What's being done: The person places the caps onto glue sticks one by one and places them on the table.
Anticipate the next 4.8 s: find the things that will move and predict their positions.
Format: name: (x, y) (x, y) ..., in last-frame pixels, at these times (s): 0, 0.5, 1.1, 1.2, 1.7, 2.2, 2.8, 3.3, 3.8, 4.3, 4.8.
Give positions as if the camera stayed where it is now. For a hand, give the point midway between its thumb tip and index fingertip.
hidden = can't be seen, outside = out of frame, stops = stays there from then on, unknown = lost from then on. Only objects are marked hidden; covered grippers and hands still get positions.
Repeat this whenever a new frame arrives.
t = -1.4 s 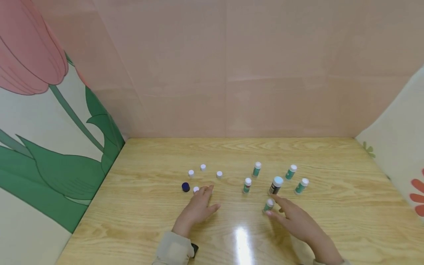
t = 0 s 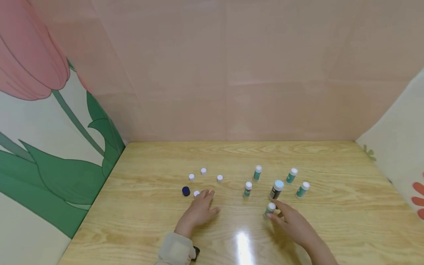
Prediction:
white glue stick cap: hidden hidden hidden hidden hidden hidden (215, 206) (214, 210) (216, 212) (220, 209) (227, 209)
left hand: (227, 199) (228, 199) (229, 199) (230, 199) (231, 200) (232, 204) (228, 207) (226, 212) (228, 214) (233, 208) (240, 207)
right hand: (280, 206) (279, 207) (278, 209) (278, 209) (278, 210) (278, 212) (277, 212) (277, 211) (276, 213) (274, 213) (272, 213)

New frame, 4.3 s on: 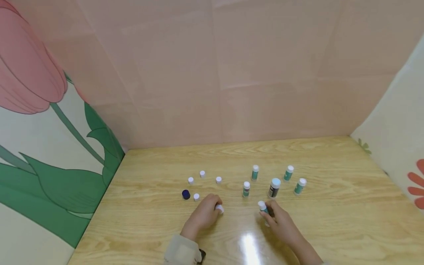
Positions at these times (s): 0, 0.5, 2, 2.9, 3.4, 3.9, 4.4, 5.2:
green and white glue stick: (264, 211) (263, 211) (260, 217) (259, 220) (258, 222) stops
white glue stick cap: (220, 209) (227, 209) (237, 212) (241, 215) (243, 216) stops
left hand: (233, 208) (239, 207) (248, 211) (251, 214) (253, 216) (255, 217) stops
right hand: (273, 210) (271, 210) (266, 217) (264, 222) (263, 223) (261, 224) stops

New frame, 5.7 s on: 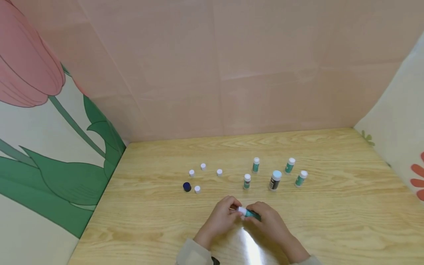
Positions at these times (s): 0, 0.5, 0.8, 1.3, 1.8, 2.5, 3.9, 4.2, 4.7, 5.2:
left hand: (253, 210) (251, 209) (250, 210) (247, 209) (241, 205) (229, 197) (218, 191) stops
right hand: (256, 216) (253, 216) (253, 216) (254, 219) (254, 220) (254, 220) (255, 219) (255, 211) (260, 198) (262, 189)

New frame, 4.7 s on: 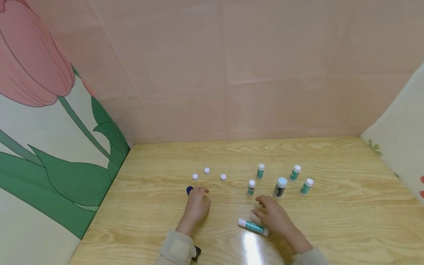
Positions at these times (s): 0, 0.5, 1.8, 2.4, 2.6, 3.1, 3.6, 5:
right hand: (265, 204) (266, 196) (264, 188) (261, 188) (260, 189) (261, 187) (263, 190) (264, 194)

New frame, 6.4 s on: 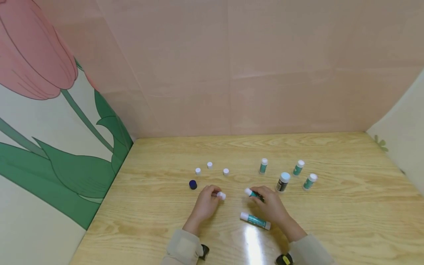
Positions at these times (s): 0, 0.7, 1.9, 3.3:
green and white glue stick: (254, 195) (252, 198) (250, 202) (249, 204)
white glue stick cap: (221, 196) (225, 197) (231, 198) (236, 199)
left hand: (232, 194) (236, 195) (240, 196) (245, 198)
right hand: (262, 194) (258, 197) (255, 201) (253, 204)

